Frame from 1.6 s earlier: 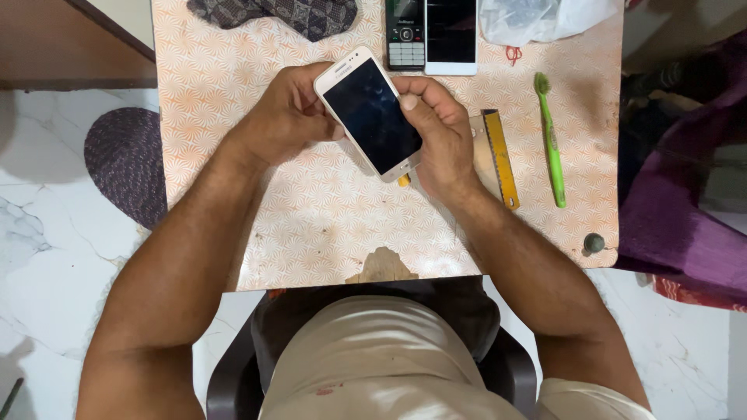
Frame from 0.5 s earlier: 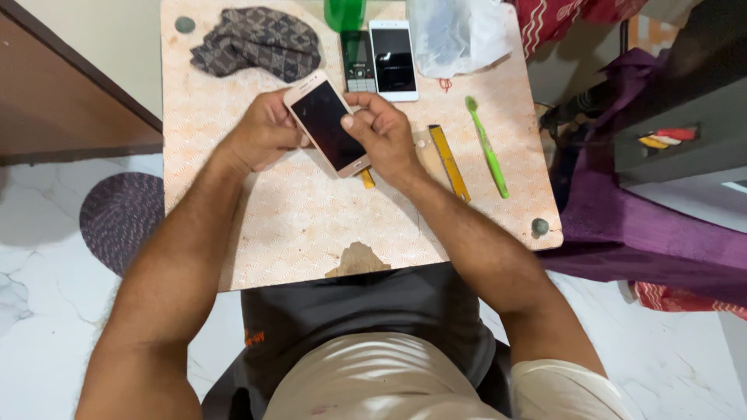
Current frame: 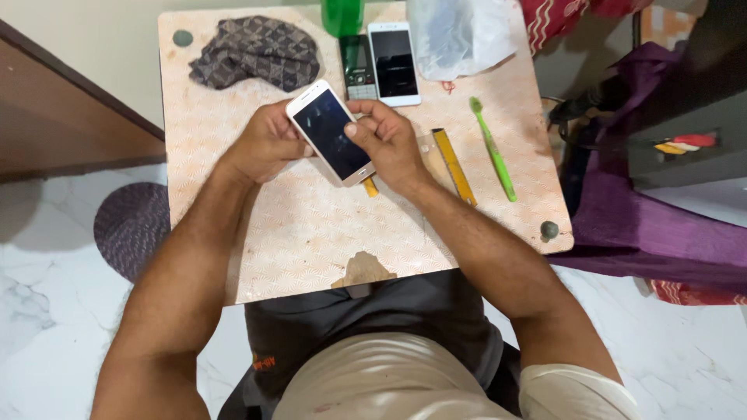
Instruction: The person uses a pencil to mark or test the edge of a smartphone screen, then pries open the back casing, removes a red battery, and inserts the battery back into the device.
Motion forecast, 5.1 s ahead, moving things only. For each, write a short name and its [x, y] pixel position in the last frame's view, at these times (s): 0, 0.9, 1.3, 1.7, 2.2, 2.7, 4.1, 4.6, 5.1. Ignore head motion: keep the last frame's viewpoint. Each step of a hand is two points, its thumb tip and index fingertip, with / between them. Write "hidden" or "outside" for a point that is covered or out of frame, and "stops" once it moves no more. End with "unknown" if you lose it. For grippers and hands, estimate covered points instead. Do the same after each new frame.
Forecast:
gold Samsung smartphone: [331, 133] [322, 144] [320, 147] [322, 145] [321, 142] [330, 139] [331, 142] [338, 137] [347, 127]
left hand: [311, 150]/[325, 115] [302, 152]/[320, 107] [301, 155]/[315, 121] [299, 157]/[315, 114] [305, 154]/[312, 120] [312, 151]/[320, 118] [318, 157]/[321, 133] [322, 168]/[336, 123] [327, 171]/[342, 121]
right hand: [348, 127]/[344, 110] [337, 144]/[333, 122] [335, 153]/[327, 124] [336, 147]/[329, 126] [338, 145]/[331, 123] [346, 136]/[341, 117] [344, 130]/[336, 123] [352, 124]/[343, 120] [362, 116]/[358, 117]

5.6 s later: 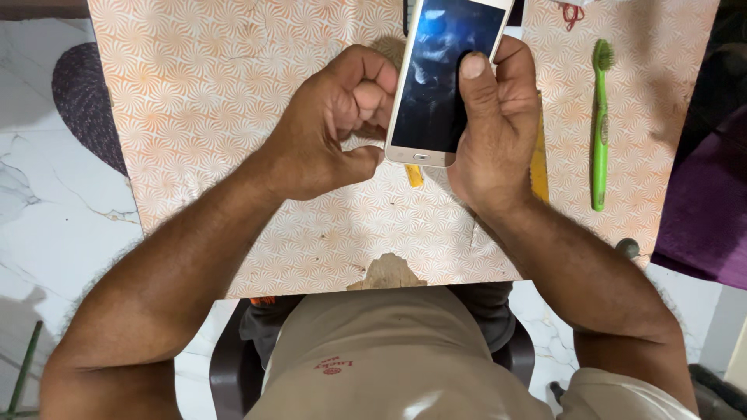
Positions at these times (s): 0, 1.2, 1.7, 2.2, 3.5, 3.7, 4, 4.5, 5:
gold Samsung smartphone: [446, 75] [455, 65] [448, 64] [444, 67] [444, 64] [446, 63] [445, 65] [458, 65] [457, 71]
left hand: [380, 150]/[402, 89] [365, 143]/[392, 77] [353, 131]/[380, 71] [353, 129]/[383, 76] [343, 138]/[378, 80] [343, 139]/[377, 85] [344, 141]/[381, 81] [356, 152]/[385, 91] [360, 153]/[381, 95]
right hand: [482, 68]/[466, 63] [487, 69]/[474, 59] [482, 81]/[454, 77] [474, 88]/[449, 79] [481, 74]/[452, 48] [483, 73]/[452, 52] [482, 74]/[450, 49] [497, 73]/[462, 45] [489, 79]/[458, 53]

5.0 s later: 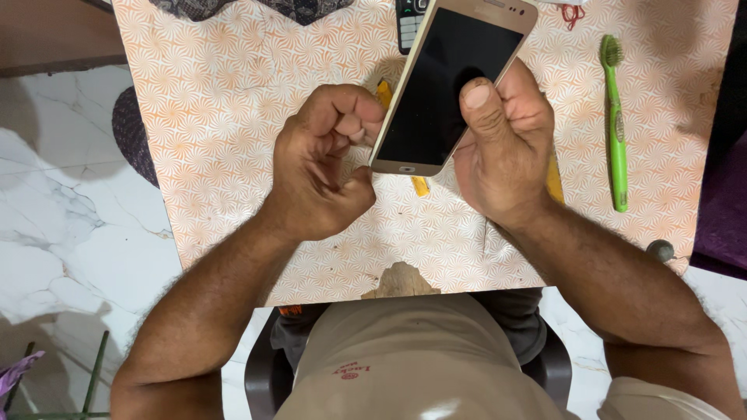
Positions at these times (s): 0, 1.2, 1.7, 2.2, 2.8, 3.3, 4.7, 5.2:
gold Samsung smartphone: [449, 85] [438, 94] [436, 98] [437, 97] [427, 101] [423, 105] [382, 89] [382, 70]
left hand: [364, 172]/[376, 117] [359, 174]/[379, 118] [354, 172]/[377, 122] [361, 171]/[382, 120] [362, 169]/[391, 118] [385, 153]/[389, 141] [340, 127]/[359, 109] [341, 127]/[352, 95]
right hand: [480, 93]/[449, 68] [469, 98]/[438, 74] [468, 108]/[438, 84] [470, 110]/[440, 87] [454, 94]/[427, 83] [448, 96]/[422, 87] [446, 102]/[458, 65] [422, 126]/[414, 106]

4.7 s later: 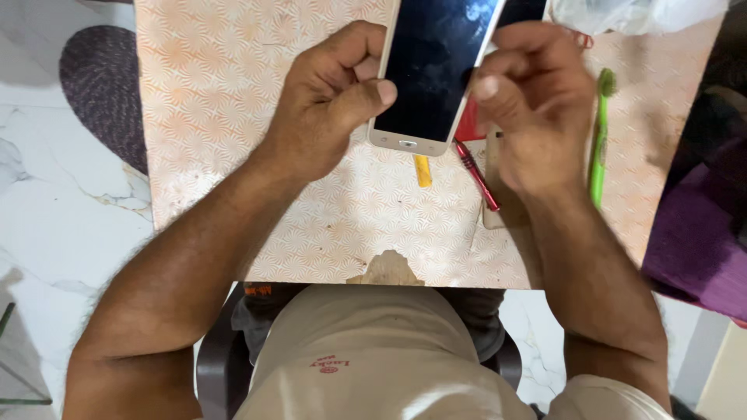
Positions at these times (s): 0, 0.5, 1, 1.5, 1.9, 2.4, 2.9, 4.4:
gold Samsung smartphone: [437, 61] [430, 47] [390, 84] [387, 80] [380, 80] [328, 37] [308, 27] [331, 45]
yellow utility knife: [423, 168] [423, 168] [423, 168] [423, 168] [423, 168] [418, 116] [447, 112] [487, 150]
left hand: [391, 88]/[406, 77] [382, 92]/[401, 63] [403, 97]/[397, 41] [398, 92]/[390, 36] [408, 103]/[408, 84] [369, 57]/[366, 30] [345, 43]/[341, 20] [372, 74]/[377, 59]
right hand: [488, 84]/[499, 56] [451, 106]/[446, 88] [433, 135]/[416, 121] [433, 139]/[417, 117] [421, 138]/[416, 121] [424, 132]/[414, 86] [454, 120]/[451, 53] [446, 126]/[454, 113]

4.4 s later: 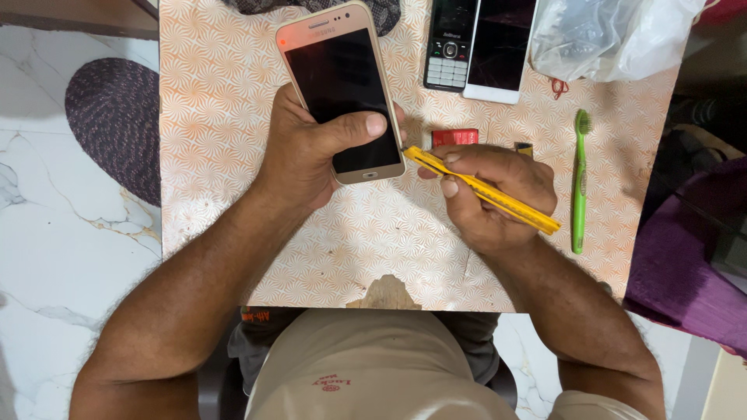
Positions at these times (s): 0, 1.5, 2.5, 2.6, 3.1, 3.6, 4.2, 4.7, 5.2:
gold Samsung smartphone: [344, 97] [333, 95] [344, 105] [344, 104] [343, 107] [344, 109] [344, 108] [344, 108] [316, 92]
yellow utility knife: [482, 189] [454, 199] [451, 194] [451, 194] [450, 194] [444, 198] [445, 199] [449, 201] [462, 186]
left hand: [380, 123]/[385, 109] [364, 110]/[360, 99] [375, 116]/[366, 109] [376, 118]/[367, 109] [375, 117]/[367, 110] [376, 120]/[368, 110] [373, 119]/[373, 104] [374, 120]/[374, 106] [349, 97]/[340, 73]
right hand: [446, 169]/[453, 157] [423, 174]/[435, 167] [420, 171]/[430, 160] [420, 169]/[430, 160] [417, 172]/[429, 162] [415, 174]/[426, 163] [418, 176]/[428, 165] [418, 175]/[430, 168] [430, 159]/[438, 158]

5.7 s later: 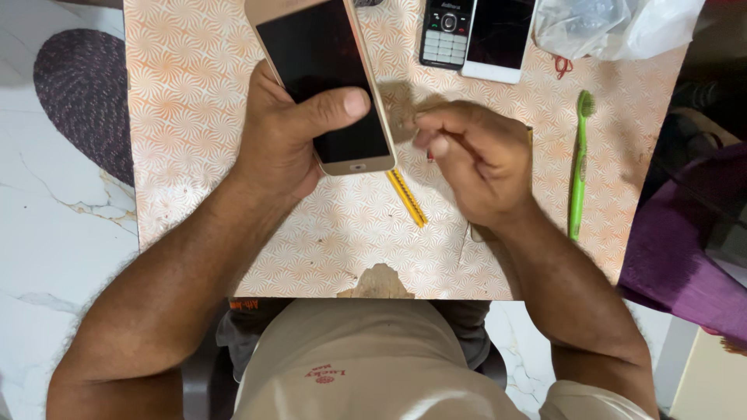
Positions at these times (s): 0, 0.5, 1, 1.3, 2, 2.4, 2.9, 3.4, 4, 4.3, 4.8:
gold Samsung smartphone: [324, 79] [352, 100] [354, 121] [358, 120] [353, 121] [357, 115] [352, 109] [357, 111] [360, 111] [361, 111] [367, 114]
left hand: [361, 99]/[364, 71] [357, 108]/[372, 21] [268, 50]/[413, 89] [267, 48]/[415, 89] [257, 43]/[411, 89] [264, 48]/[411, 85] [260, 49]/[403, 70] [261, 55]/[388, 48] [266, 71]/[389, 58] [271, 72]/[400, 70] [306, 69]/[402, 96]
right hand: [432, 136]/[419, 122] [388, 164]/[406, 146] [361, 186]/[351, 188] [359, 196]/[352, 187] [355, 207]/[369, 182] [366, 208]/[408, 148] [366, 195]/[403, 188] [367, 197]/[402, 195] [366, 192]/[399, 184] stops

